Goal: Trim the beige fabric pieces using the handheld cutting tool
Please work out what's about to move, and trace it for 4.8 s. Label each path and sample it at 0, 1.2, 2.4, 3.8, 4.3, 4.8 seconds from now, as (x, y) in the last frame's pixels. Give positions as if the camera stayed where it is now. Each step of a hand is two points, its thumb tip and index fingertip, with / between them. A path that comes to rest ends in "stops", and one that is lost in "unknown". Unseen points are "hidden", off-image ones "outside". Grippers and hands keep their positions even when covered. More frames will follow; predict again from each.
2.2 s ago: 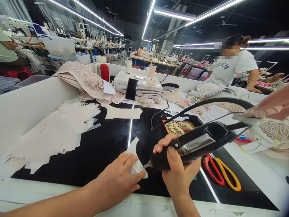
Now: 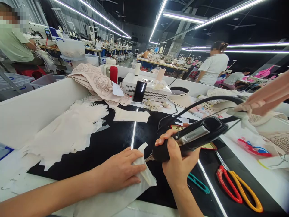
black handheld cutting tool: (189, 140) (194, 144) (188, 135) (209, 138) stops
beige fabric piece: (126, 190) (127, 187) (128, 184) (124, 184) (122, 197) (125, 200)
teal thread snips: (198, 183) (198, 183) (198, 183) (185, 175) (187, 190) (166, 192)
left hand: (140, 181)/(146, 169) (129, 155)/(140, 162) (129, 155)/(139, 161) (141, 171)/(138, 168) (156, 189)/(150, 187) (157, 192)/(156, 188)
right hand: (167, 135)/(184, 125) (168, 140)/(184, 129) (165, 131)/(180, 125) (182, 171)/(180, 172) (186, 187)/(188, 197) (172, 197)/(161, 180)

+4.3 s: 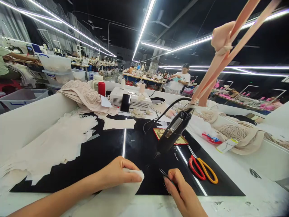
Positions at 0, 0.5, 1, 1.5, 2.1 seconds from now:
beige fabric piece: (115, 196) (117, 197) (122, 196) stops
teal thread snips: (166, 177) (150, 178) (145, 183) stops
left hand: (143, 180)/(139, 183) (143, 181)/(144, 182) (142, 184)/(140, 191) (140, 185)/(133, 193) (140, 185)/(130, 192)
right hand: (167, 176)/(170, 186) (155, 184)/(148, 175) (149, 186)/(140, 179) (147, 185)/(141, 189) (146, 185)/(141, 189)

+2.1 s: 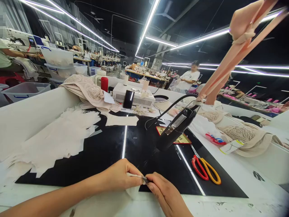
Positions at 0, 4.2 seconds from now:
left hand: (143, 182)/(132, 189) (109, 116)/(107, 118)
right hand: (149, 182)/(143, 185) (128, 130)/(127, 132)

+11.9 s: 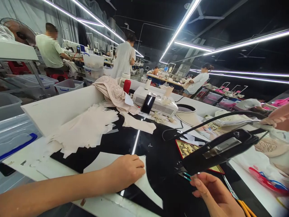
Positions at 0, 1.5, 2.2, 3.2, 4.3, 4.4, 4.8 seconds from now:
black handheld cutting tool: (217, 151) (186, 139) (186, 140) (185, 140) (185, 140) (184, 140) (182, 140)
beige fabric piece: (115, 169) (111, 171) (108, 170) stops
teal thread snips: (187, 177) (197, 183) stops
left hand: (135, 170)/(138, 177) (142, 173)/(147, 179) (140, 174)/(146, 174) (143, 177)/(148, 171) stops
right hand: (195, 176)/(201, 172) (172, 137)/(177, 130) (170, 138)/(176, 131) (170, 139)/(174, 131) (168, 138)/(174, 130) (168, 138)/(174, 130) (166, 138)/(171, 131)

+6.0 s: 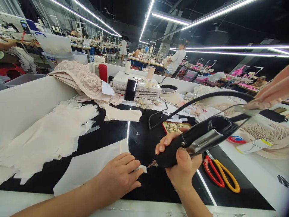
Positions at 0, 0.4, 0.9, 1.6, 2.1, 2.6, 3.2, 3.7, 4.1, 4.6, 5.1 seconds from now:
black handheld cutting tool: (195, 142) (192, 141) (189, 139) (182, 136) (181, 136) (188, 136) (188, 137) (191, 141) (187, 142) (193, 147) (195, 146)
left hand: (141, 182)/(143, 172) (140, 179)/(140, 170) (139, 179)/(140, 166) (137, 181)/(140, 167) (135, 176)/(138, 165) (136, 174)/(138, 165) (136, 172)/(138, 164) (136, 173)/(137, 165) (134, 168)/(138, 165) (132, 162)/(136, 165) (131, 164)/(130, 170)
right hand: (177, 145)/(181, 133) (175, 143)/(179, 130) (172, 143)/(177, 129) (165, 140)/(170, 128) (165, 139)/(169, 127) (171, 140)/(174, 127) (169, 140)/(174, 127) (170, 143)/(175, 130) (168, 145)/(173, 132) (175, 152)/(178, 136) (176, 151)/(179, 134)

